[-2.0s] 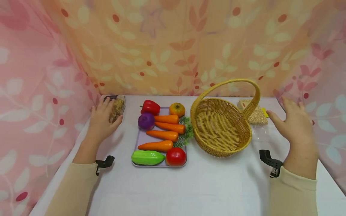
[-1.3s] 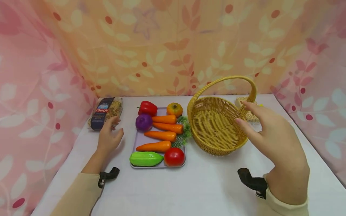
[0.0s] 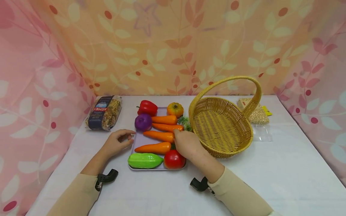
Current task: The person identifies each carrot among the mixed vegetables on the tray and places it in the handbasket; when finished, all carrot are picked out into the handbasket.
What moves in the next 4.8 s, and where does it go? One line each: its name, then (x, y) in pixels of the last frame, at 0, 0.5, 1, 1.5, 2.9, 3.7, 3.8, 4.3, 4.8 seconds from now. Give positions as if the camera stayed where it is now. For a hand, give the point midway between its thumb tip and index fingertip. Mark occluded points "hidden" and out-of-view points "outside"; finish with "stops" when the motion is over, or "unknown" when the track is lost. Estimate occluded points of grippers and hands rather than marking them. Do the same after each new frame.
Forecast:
orange toy carrot: (161, 136) (159, 133) (164, 123) (203, 116) (219, 119) (222, 120) (222, 120) (210, 124) (210, 124)
right hand: (174, 138) (167, 134) (173, 125) (220, 120) (232, 126) (232, 127) (233, 127) (232, 110) (198, 121)

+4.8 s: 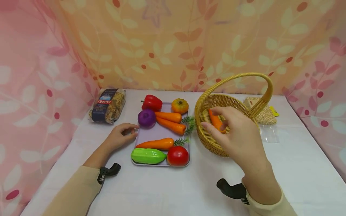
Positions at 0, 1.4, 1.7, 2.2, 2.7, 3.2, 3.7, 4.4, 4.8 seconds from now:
orange toy carrot: (157, 144) (156, 138) (159, 132) (189, 119) (236, 108) (245, 111) (229, 115) (226, 119) (229, 120)
right hand: (206, 119) (165, 139) (171, 133) (205, 125) (252, 116) (253, 116) (234, 119) (233, 120) (240, 110)

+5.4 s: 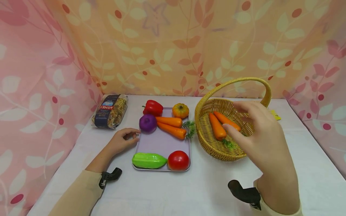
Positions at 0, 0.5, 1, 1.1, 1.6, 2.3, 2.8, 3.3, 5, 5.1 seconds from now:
orange toy carrot: (172, 131) (172, 131) (172, 131) (169, 130) (171, 134) (170, 126) (191, 119) (241, 112) hidden (231, 122)
right hand: (227, 116) (172, 139) (171, 133) (174, 132) (180, 137) (180, 133) (206, 127) (255, 123) unknown

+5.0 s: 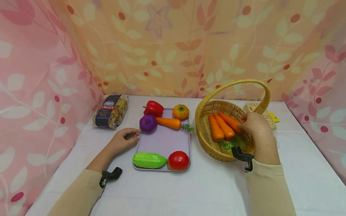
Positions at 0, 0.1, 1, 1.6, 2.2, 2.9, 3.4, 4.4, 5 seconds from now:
orange toy carrot: (170, 123) (170, 123) (170, 123) (170, 123) (170, 123) (171, 130) (171, 124) (216, 104) (279, 107)

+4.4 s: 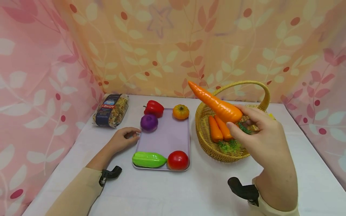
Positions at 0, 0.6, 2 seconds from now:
orange toy carrot: (217, 104) (279, 108) (213, 121)
right hand: (230, 115) (294, 118) (219, 130)

